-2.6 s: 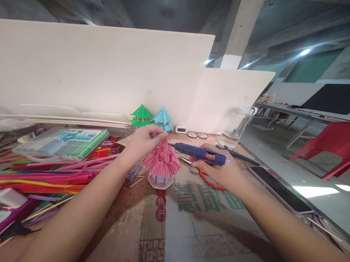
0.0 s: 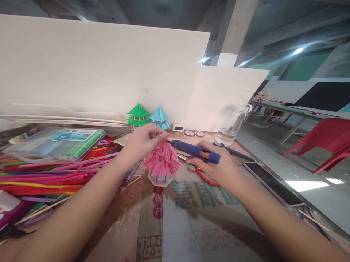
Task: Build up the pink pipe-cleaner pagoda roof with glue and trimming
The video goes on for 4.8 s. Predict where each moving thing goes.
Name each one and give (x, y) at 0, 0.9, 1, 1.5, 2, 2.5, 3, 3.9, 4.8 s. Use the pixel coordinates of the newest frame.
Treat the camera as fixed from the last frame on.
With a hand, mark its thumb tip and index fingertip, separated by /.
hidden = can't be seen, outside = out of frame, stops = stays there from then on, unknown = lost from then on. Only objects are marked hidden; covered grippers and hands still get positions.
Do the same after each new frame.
pink pipe-cleaner pagoda: (162, 162) (161, 161) (161, 161) (160, 160) (157, 158) stops
left hand: (169, 134)/(162, 142) (166, 133)/(162, 140) (166, 133)/(162, 140) (165, 131)/(161, 139) (161, 129)/(158, 137) (159, 128)/(156, 136) (158, 129)/(157, 136) (160, 130)/(157, 137) (161, 131)/(159, 136)
right hand: (185, 159)/(197, 159) (185, 159)/(196, 158) (184, 159)/(196, 158) (184, 160)/(196, 159) (184, 160)/(193, 158) (184, 161)/(192, 158) (183, 162)/(189, 159) (183, 163)/(190, 161) (183, 161)/(188, 153)

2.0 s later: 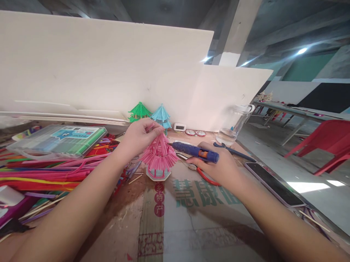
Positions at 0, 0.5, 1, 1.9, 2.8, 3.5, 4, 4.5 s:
right hand: (185, 158)/(195, 157) (185, 159)/(193, 157) (184, 161)/(190, 158) (184, 161)/(192, 160) (185, 159)/(190, 152) stops

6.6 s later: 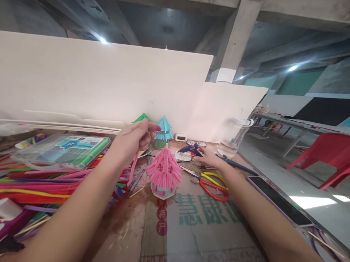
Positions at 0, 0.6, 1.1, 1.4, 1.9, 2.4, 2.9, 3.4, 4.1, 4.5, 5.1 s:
pink pipe cleaner piece: (133, 166) (168, 192) (183, 157) (182, 156) (217, 210) (191, 205) (189, 203) (187, 203) (187, 204) (187, 203) (173, 193)
left hand: (153, 117)/(160, 130) (177, 130)/(196, 138) (182, 147)/(179, 149) (178, 143)/(175, 147) (171, 137)/(168, 139) (171, 145)/(168, 148) stops
right hand: (194, 154)/(196, 151) (172, 165)/(168, 168) (184, 161)/(182, 166) (186, 161)/(183, 165) (183, 162)/(186, 175) (176, 172)/(180, 178) (177, 169)/(180, 175) (176, 169)/(179, 175) (176, 169)/(178, 177) (176, 169)/(178, 177) (172, 169)/(181, 175)

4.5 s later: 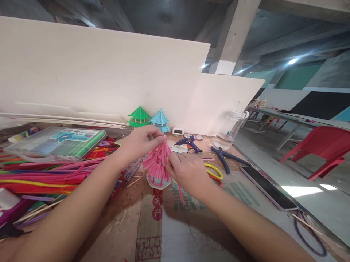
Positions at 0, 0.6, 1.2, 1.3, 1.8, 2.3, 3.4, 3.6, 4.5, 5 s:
pink pipe-cleaner pagoda: (158, 164) (158, 165) (157, 164) (158, 163) (159, 164) (159, 164) (159, 164) (160, 164) (164, 160) (164, 158)
pink pipe cleaner piece: (180, 190) (167, 181) (168, 173) (171, 177) (172, 177) (174, 176) (174, 174) (174, 170) (170, 169) (168, 168)
left hand: (166, 137)/(163, 142) (166, 137)/(162, 141) (164, 136)/(161, 141) (164, 136)/(162, 141) (165, 137)/(162, 141) (165, 136)/(162, 141) (165, 135)/(162, 140) (164, 136)/(158, 138) (168, 146)/(164, 149) (165, 140)/(160, 141)
right hand: (170, 159)/(173, 166) (166, 159)/(176, 165) (169, 165)/(179, 177) (167, 165)/(178, 177) (171, 165)/(173, 174) (172, 164)/(175, 170) (171, 163)/(174, 168) (172, 160)/(177, 168) (173, 158)/(173, 165) (173, 158)/(174, 165)

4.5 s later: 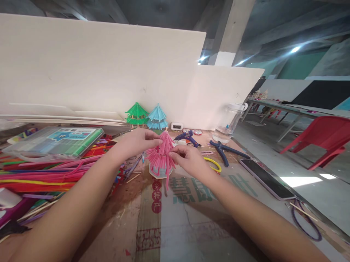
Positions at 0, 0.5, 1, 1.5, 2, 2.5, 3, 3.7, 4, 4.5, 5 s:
pink pipe-cleaner pagoda: (161, 155) (160, 154) (160, 156) (158, 157) (158, 158) (159, 157) (158, 159) (158, 162) (158, 161) (157, 158) (157, 157)
pink pipe cleaner piece: (167, 164) (165, 163) (165, 164) (167, 165) (166, 166) (166, 165) (168, 172) (175, 173) (175, 171) (167, 162) (166, 164)
left hand: (164, 141)/(161, 145) (161, 135)/(156, 137) (163, 131)/(163, 134) (163, 132)/(162, 135) (162, 132)/(162, 134) (162, 133)/(162, 134) (164, 135)/(164, 136) (165, 137)/(165, 138) (164, 136)/(164, 138) (160, 132)/(159, 134) (161, 132)/(160, 134)
right hand: (170, 153)/(170, 160) (170, 153)/(171, 160) (168, 155)/(168, 160) (167, 155)/(168, 161) (167, 155)/(170, 156) (169, 156)/(167, 157) (162, 161)/(172, 158) (171, 154)/(174, 155) (169, 155)/(174, 155) (197, 132)/(194, 139) (188, 135)/(183, 142)

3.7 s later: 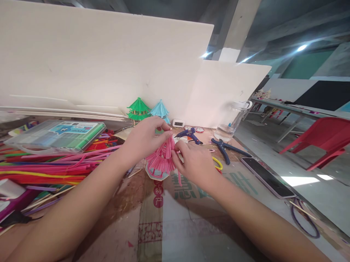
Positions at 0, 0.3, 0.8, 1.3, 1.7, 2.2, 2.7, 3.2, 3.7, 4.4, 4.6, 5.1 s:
pink pipe-cleaner pagoda: (161, 158) (161, 157) (159, 154) (160, 153) (161, 156) (160, 155) (160, 154) (160, 154) (160, 150) (159, 149) (156, 149) (156, 151)
pink pipe cleaner piece: (178, 169) (177, 167) (170, 158) (168, 160) (173, 162) (172, 163) (171, 161) (170, 160) (162, 159) (163, 157) (156, 158) (158, 159)
left hand: (169, 132)/(168, 134) (168, 131)/(167, 133) (163, 128)/(162, 130) (164, 128)/(163, 130) (167, 130)/(167, 132) (168, 131)/(168, 133) (166, 129)/(164, 130) (165, 128)/(164, 130) (163, 126)/(162, 128) (160, 124)/(159, 125) (159, 124)/(159, 126) (162, 125)/(162, 127)
right hand: (174, 150)/(176, 151) (172, 150)/(176, 152) (201, 128)/(197, 135) (192, 131)/(187, 138) (176, 148)/(171, 148) (173, 154)/(171, 157) (206, 124)/(203, 133) (199, 129)/(198, 135) (198, 130)/(200, 136) (197, 146)/(196, 151) (208, 167)/(198, 155) (203, 164)/(196, 158)

